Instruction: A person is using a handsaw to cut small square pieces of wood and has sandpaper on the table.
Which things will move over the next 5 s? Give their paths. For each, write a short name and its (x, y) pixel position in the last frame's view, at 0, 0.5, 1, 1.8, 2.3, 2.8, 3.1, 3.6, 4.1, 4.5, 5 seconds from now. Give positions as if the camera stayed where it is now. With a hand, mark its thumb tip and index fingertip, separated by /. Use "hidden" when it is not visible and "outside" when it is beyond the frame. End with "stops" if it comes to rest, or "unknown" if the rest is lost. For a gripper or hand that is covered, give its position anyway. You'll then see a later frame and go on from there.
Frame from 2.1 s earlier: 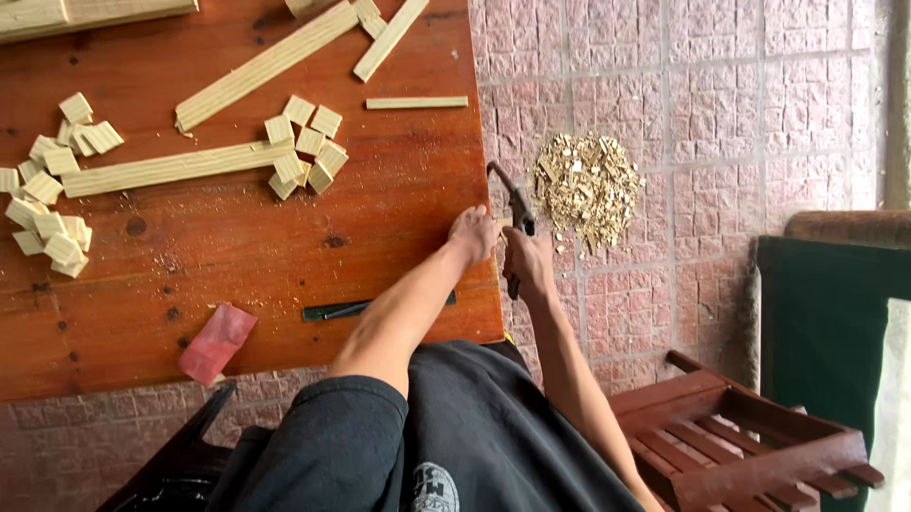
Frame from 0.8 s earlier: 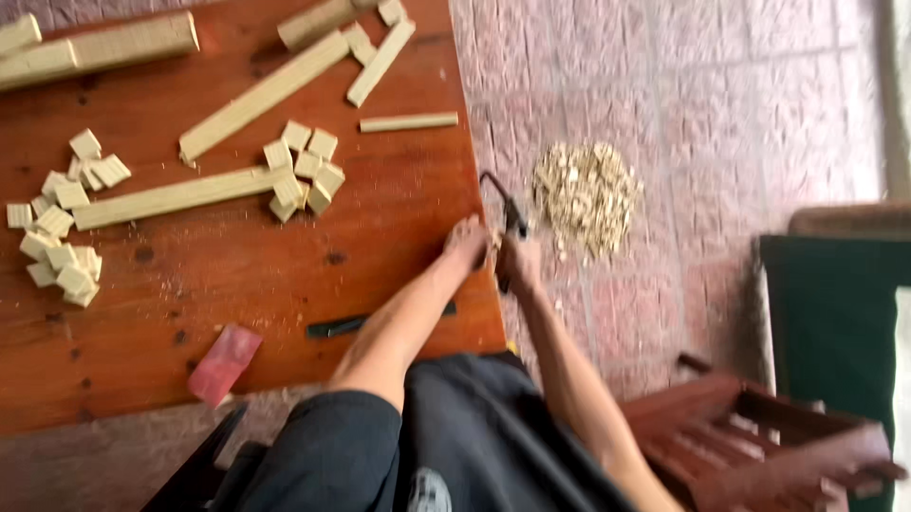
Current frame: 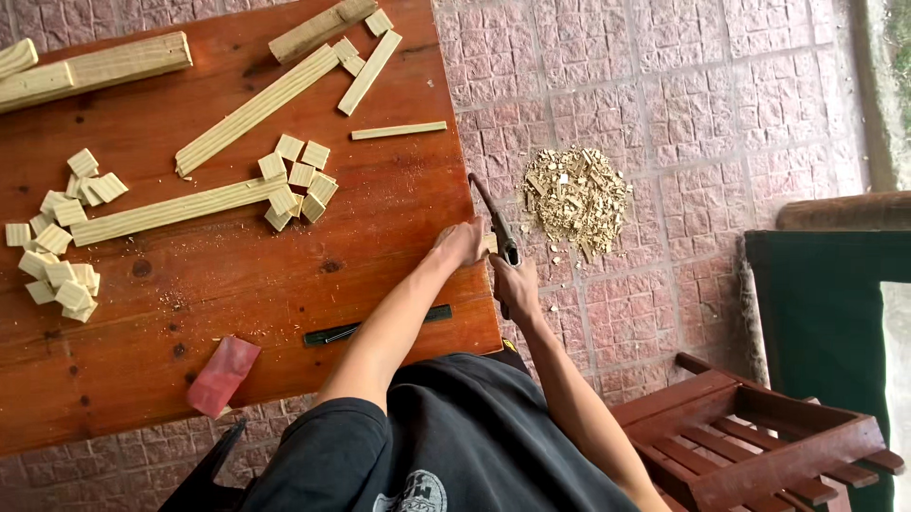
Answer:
metal hacksaw: (500, 232) (501, 229) (508, 235) (505, 231) (505, 230) (498, 215) (509, 226) (510, 225) (508, 230) (503, 212) (508, 218)
left hand: (493, 255)/(480, 234) (502, 245)/(495, 251) (501, 252)/(495, 258) (495, 243)/(492, 248) (500, 249)/(500, 255) (494, 242)/(492, 245) (499, 240)/(495, 245) (493, 231)/(491, 236) (496, 239)/(496, 245) stops
right hand: (494, 258)/(499, 276) (494, 251)/(497, 271) (503, 260)/(505, 276) (500, 258)/(503, 277) (498, 252)/(499, 274) (494, 236)/(494, 256) (501, 253)/(505, 271) (501, 251)/(503, 276) (499, 258)/(504, 279) (497, 232)/(501, 254) (504, 241)/(503, 270)

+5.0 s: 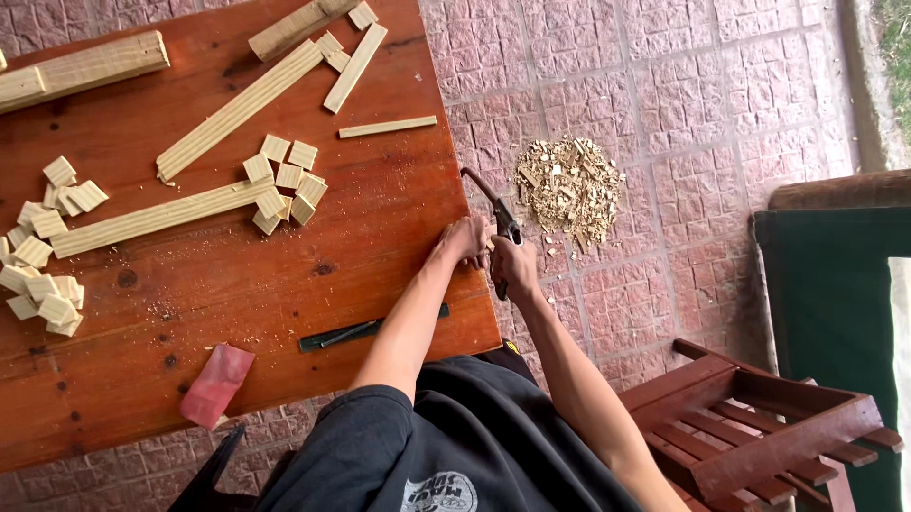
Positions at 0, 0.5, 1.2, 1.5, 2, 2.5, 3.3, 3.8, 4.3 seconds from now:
metal hacksaw: (500, 215) (498, 214) (496, 215) (500, 226) (521, 234) (496, 226) (440, 242) (434, 239) (433, 225)
small square wood piece: (490, 243) (489, 242) (489, 241) (489, 240) (491, 231) (430, 268) (410, 276) stops
left hand: (487, 235)/(484, 237) (491, 238)/(488, 243) (483, 242)/(483, 237) (485, 235)/(482, 235) (488, 226)/(487, 225) (428, 276)/(427, 275) (316, 246)/(324, 263) (411, 289)/(402, 261) (350, 299)/(336, 274)
right hand: (496, 238)/(496, 268) (491, 242)/(495, 264) (489, 241)/(491, 265) (496, 259)/(498, 282) (519, 263)/(523, 289) (506, 298)/(521, 315) (451, 336)/(461, 334) (433, 341)/(452, 329) (434, 323)/(445, 307)

